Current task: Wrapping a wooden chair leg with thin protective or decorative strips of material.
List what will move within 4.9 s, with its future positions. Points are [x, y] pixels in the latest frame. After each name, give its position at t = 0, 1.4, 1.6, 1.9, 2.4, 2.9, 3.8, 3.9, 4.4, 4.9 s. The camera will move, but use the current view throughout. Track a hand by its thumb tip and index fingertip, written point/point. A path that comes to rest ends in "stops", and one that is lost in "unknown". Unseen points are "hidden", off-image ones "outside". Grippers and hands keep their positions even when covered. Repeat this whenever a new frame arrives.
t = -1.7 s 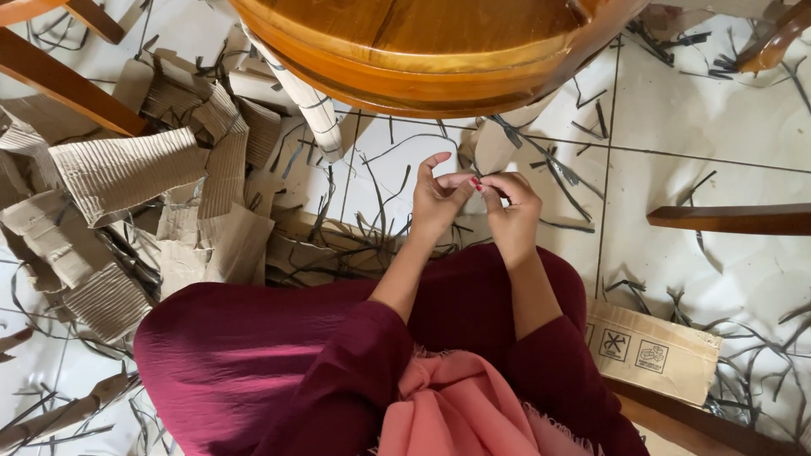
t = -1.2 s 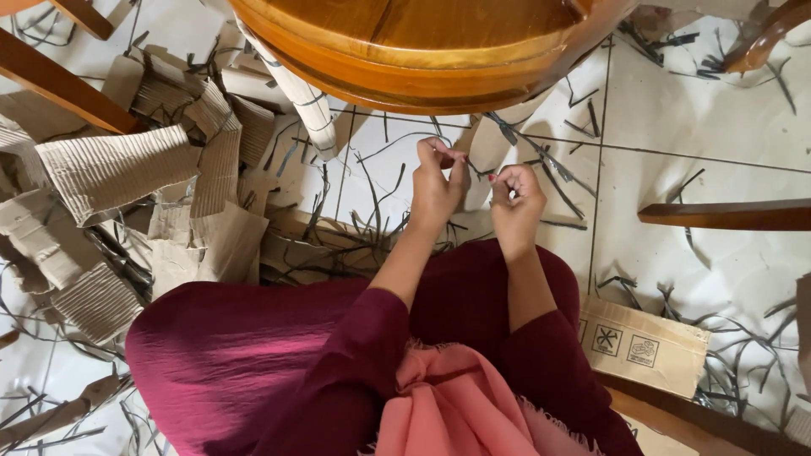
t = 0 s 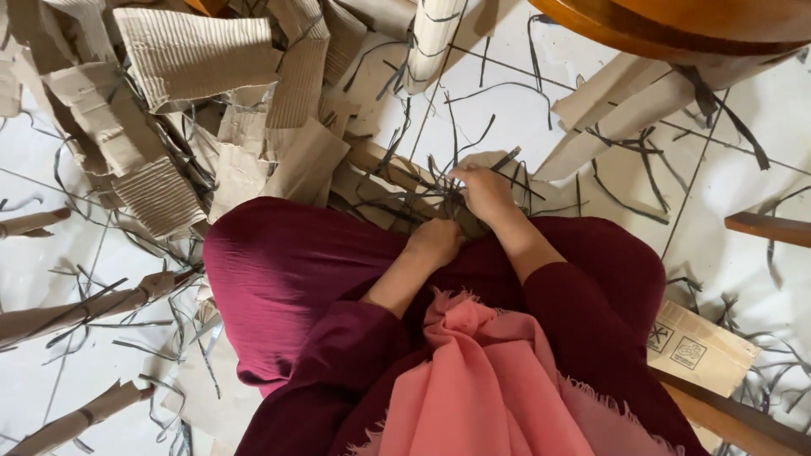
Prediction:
thin black tie strip: [454, 196] [488, 168] [504, 160] [603, 178] [647, 125] [589, 147] [539, 164] [540, 164] [562, 179] [574, 175]
left hand: [459, 237]/[453, 245] [462, 157]/[464, 150] [465, 146]/[466, 141] [510, 202]/[508, 189] [505, 162]/[508, 147] [536, 132]/[541, 128] [524, 177]/[520, 180] [525, 175]/[523, 179] [577, 174]/[582, 180] [564, 176]/[583, 176]
right hand: [464, 189]/[452, 181] [525, 172]/[513, 178] [546, 176]/[539, 175] [618, 184]/[622, 182] [663, 140]/[662, 131] [609, 139]/[606, 131] [555, 166]/[573, 180] [556, 160]/[571, 182] [550, 182]/[545, 198] [573, 185]/[574, 191]

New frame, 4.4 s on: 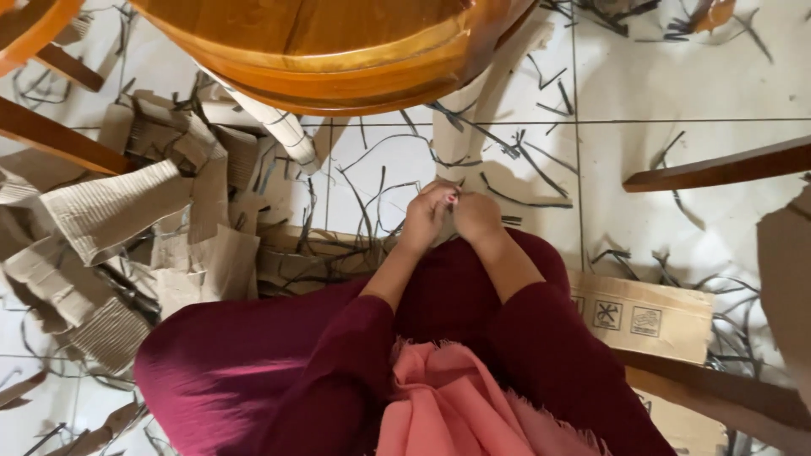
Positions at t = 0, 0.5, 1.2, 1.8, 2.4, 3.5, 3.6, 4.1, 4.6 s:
thin black tie strip: [454, 199] [458, 192] [438, 186] [424, 163] [426, 165] [435, 176] [431, 177] [428, 167] [443, 162]
left hand: [451, 193]/[459, 196] [451, 196]/[465, 191] [438, 185]/[446, 184] [415, 156]/[418, 155] [422, 153]/[419, 157] [414, 182]/[419, 182] [409, 182]/[413, 179] [400, 176]/[394, 170] [432, 175]/[432, 171]
right hand: [454, 203]/[459, 218] [459, 202]/[466, 205] [455, 188]/[452, 187] [436, 162]/[434, 162] [443, 170]/[431, 169] [449, 171]/[445, 167] [447, 176]/[445, 173] [462, 153]/[461, 155] [462, 154]/[460, 152]

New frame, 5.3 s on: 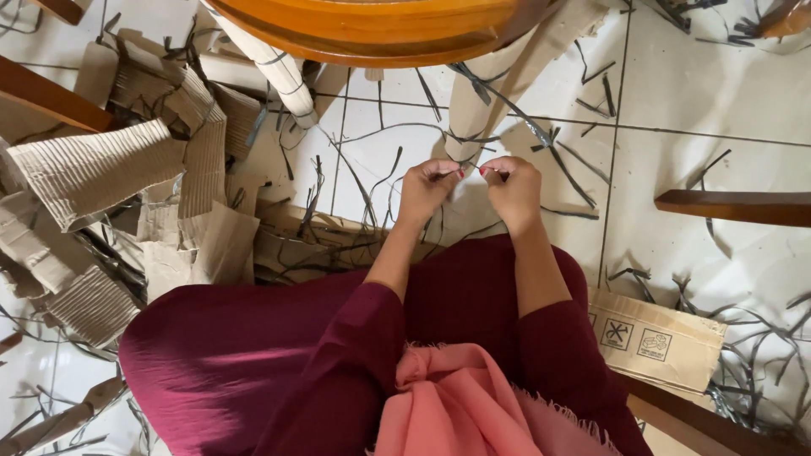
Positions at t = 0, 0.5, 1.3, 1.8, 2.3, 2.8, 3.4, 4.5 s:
right hand: [488, 171]/[482, 169] [478, 183]/[473, 179] [470, 178]/[467, 171] [460, 176]/[461, 177] [476, 164]/[476, 174] [474, 164]/[480, 150] [479, 176]/[468, 169] [457, 167]/[462, 161]

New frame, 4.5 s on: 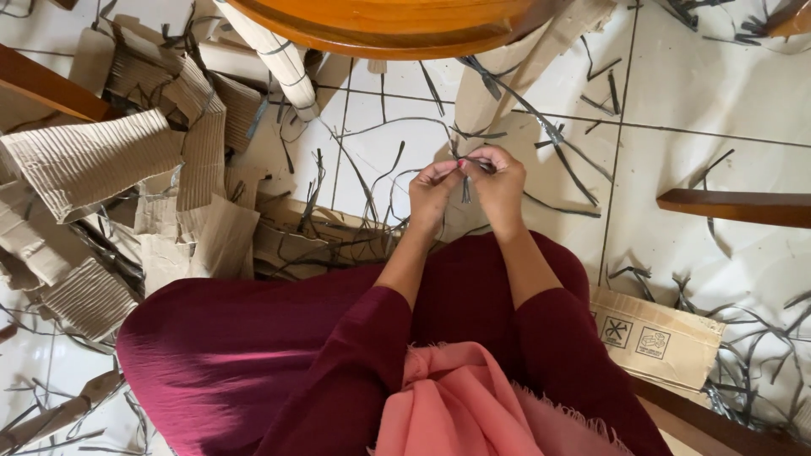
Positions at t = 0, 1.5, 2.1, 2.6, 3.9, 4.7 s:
left hand: [466, 168]/[457, 163] [461, 174]/[455, 163] [459, 170]/[451, 158] [459, 169]/[458, 162] [451, 171]/[455, 170] [441, 158]/[445, 160]
right hand: [461, 161]/[466, 155] [467, 167]/[466, 162] [467, 175]/[464, 164] [472, 175]/[461, 166] [466, 179]/[467, 176] [489, 161]/[483, 160]

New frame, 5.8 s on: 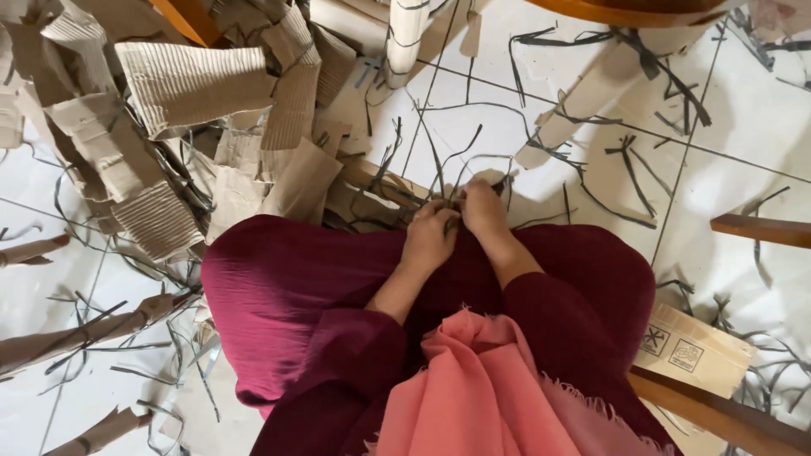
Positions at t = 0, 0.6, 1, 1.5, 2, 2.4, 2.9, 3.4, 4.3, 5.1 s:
long black tie strip: hidden hidden hidden hidden [431, 206] [421, 201] [426, 203] [440, 164] [446, 180] [441, 145]
left hand: [453, 227]/[456, 215] [462, 191]/[473, 184] [471, 189]/[479, 189] [467, 201]/[479, 210] [475, 242]/[466, 251] [476, 235]/[463, 233] [374, 202]/[366, 196] [415, 173]/[424, 173] [419, 203]/[418, 210] [427, 146]/[429, 130]
right hand: [467, 188]/[463, 195] [488, 167]/[485, 163] [488, 170]/[478, 168] [477, 195]/[473, 189] [444, 211]/[445, 205] [467, 183]/[472, 185] [472, 227]/[479, 227] [453, 167]/[452, 165] [452, 154]/[456, 162] [458, 139]/[449, 138]

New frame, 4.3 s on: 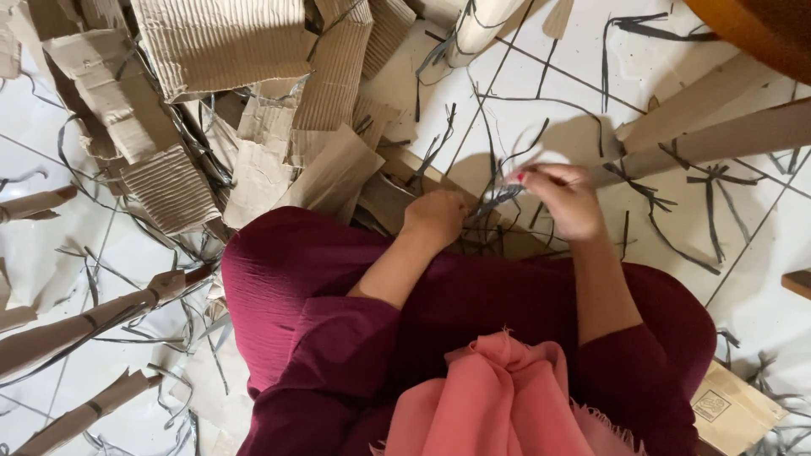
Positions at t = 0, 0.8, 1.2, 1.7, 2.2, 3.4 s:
round wooden chair with cardboard-wrapped legs: [760, 35] [760, 35] [760, 35] [760, 35] outside outside
long black tie strip: [498, 198] [507, 172] [563, 223] [686, 179] [650, 164] [492, 207]
left hand: [459, 210]/[456, 217] [492, 174]/[498, 155] [531, 223]/[533, 209] [536, 258]/[544, 246] [667, 216]/[635, 159] [515, 206]/[475, 171]
right hand: [515, 181]/[518, 190] [529, 168]/[516, 159] [605, 158]/[582, 189] [645, 175]/[690, 168] [626, 153]/[669, 122] [519, 206]/[517, 198]

